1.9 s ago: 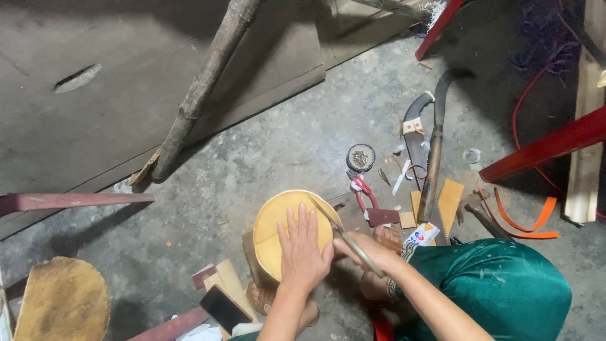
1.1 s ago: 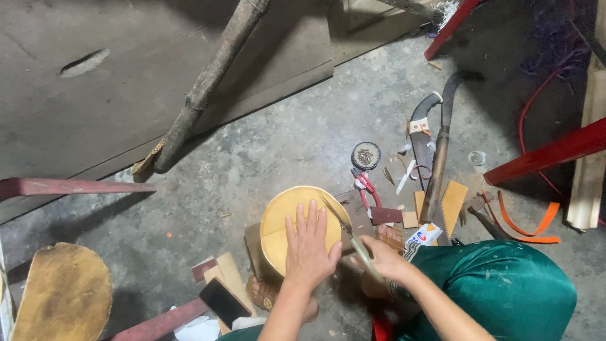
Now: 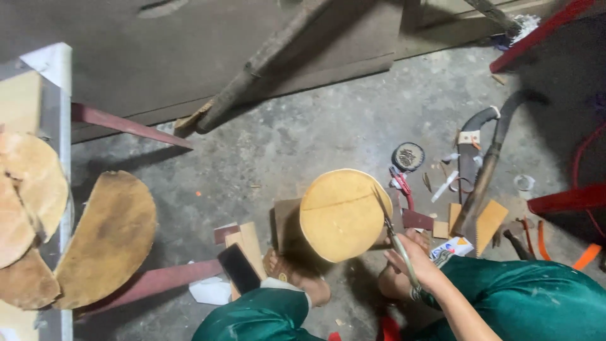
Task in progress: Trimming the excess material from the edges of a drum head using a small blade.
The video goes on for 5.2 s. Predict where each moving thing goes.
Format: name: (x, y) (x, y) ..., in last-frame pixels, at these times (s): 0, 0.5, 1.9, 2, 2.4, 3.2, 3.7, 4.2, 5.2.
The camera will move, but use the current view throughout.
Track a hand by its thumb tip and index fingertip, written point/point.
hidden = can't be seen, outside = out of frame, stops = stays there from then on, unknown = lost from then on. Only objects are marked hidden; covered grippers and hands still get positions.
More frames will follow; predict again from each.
right hand: (385, 252)/(385, 245) (379, 254)/(379, 248) (378, 243)/(380, 245) (383, 247)/(382, 248) (377, 234)/(381, 242) (380, 242)/(380, 244) (375, 247)/(374, 233) (377, 245)/(381, 244) (377, 240)/(387, 236)

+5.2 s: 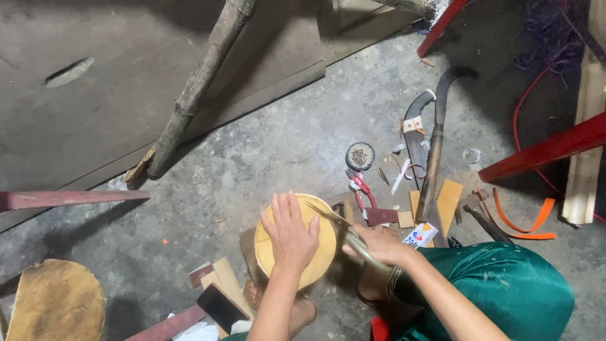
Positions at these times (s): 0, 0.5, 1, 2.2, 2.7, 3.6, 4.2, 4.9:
large metal scissors: (347, 230) (350, 230) (348, 222) (345, 249) (346, 246) stops
left hand: (317, 220)/(293, 196) (317, 223)/(281, 204) (318, 221)/(281, 200) (317, 221)/(289, 201) stops
right hand: (336, 251)/(348, 242) (352, 253)/(352, 244) (339, 244)/(349, 233) (338, 265)/(343, 265) (335, 264)/(346, 254) (337, 258)/(351, 260) (342, 259)/(340, 259) (338, 261)/(345, 263)

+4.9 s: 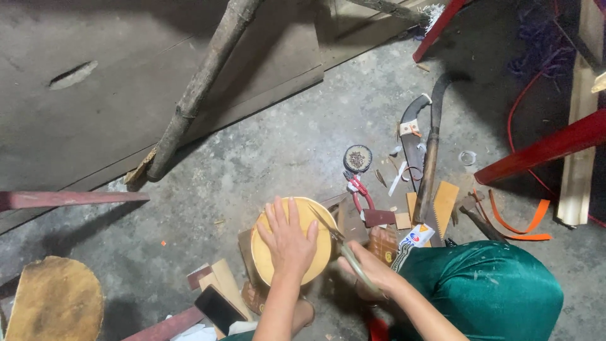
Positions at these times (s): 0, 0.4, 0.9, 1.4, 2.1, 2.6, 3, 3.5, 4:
large metal scissors: (341, 242) (339, 241) (344, 248) (342, 243) (345, 240) (347, 241) (345, 242) (360, 263) (353, 233)
left hand: (313, 221)/(290, 199) (312, 221)/(290, 198) (315, 223)/(293, 200) (315, 223)/(294, 200) (321, 225)/(299, 202) (321, 225)/(297, 202) (320, 225)/(293, 198) (326, 232)/(304, 202) (323, 230)/(301, 201)
right hand: (335, 260)/(342, 262) (336, 258)/(344, 259) (341, 267)/(346, 265) (332, 254)/(343, 259) (336, 257)/(346, 260) (339, 261)/(347, 258) (338, 261)/(330, 253) (359, 278)/(367, 284) (343, 240)/(345, 237)

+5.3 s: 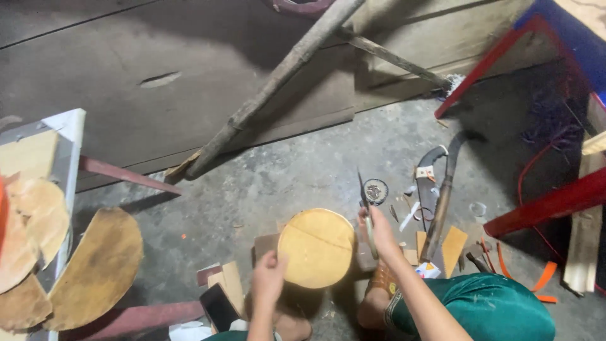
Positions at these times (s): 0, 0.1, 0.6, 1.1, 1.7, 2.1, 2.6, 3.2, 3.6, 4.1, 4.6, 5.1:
large metal scissors: (366, 210) (352, 209) (352, 208) (352, 211) (360, 215) (370, 282) (364, 284) (359, 289) (359, 289) (379, 310) (352, 286) (354, 281)
left hand: (284, 254)/(274, 252) (287, 255)/(275, 249) (276, 245)/(278, 238) (274, 246)/(267, 233) (339, 250)/(323, 222) (340, 250)/(326, 222) (343, 253)/(329, 223) stops
right hand: (369, 210)/(359, 217) (351, 211)/(343, 218) (349, 207)/(341, 219) (340, 220)/(339, 221) (345, 224)/(349, 236) (378, 291)/(373, 302) (355, 294)/(364, 311) (353, 296)/(357, 295) (354, 302)/(358, 299) (381, 289)/(375, 317) (346, 296)/(349, 304) (349, 289)/(350, 290)

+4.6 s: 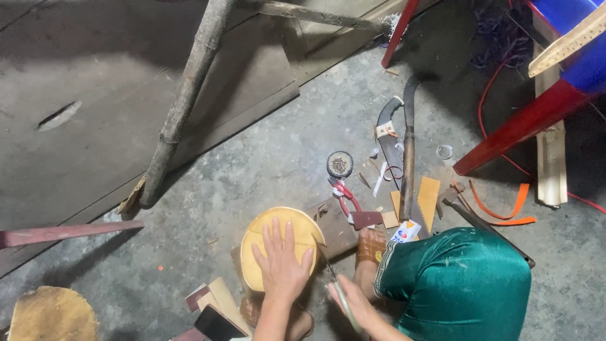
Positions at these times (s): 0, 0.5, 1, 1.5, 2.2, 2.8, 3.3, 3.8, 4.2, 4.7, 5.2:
large metal scissors: (333, 275) (333, 270) (329, 261) (326, 258) (326, 258) (326, 256) (326, 254) (329, 251) (327, 247) (332, 249) (333, 247)
left hand: (309, 249)/(288, 222) (312, 250)/(290, 223) (313, 250)/(291, 222) (313, 252)/(293, 223) (311, 252)/(292, 224) (311, 253)/(291, 224) (312, 254)/(293, 224) (313, 252)/(295, 224) (312, 249)/(295, 222) (314, 250)/(300, 224) (318, 255)/(304, 226)
right hand: (329, 287)/(334, 293) (329, 280)/(332, 279) (320, 270)/(328, 271) (326, 275)/(328, 278) (321, 276)/(325, 276) (322, 275)/(320, 273) (319, 268)/(325, 270) (337, 266)/(333, 272) (318, 264)/(320, 260) (335, 268)/(336, 269) (332, 274)/(344, 276)

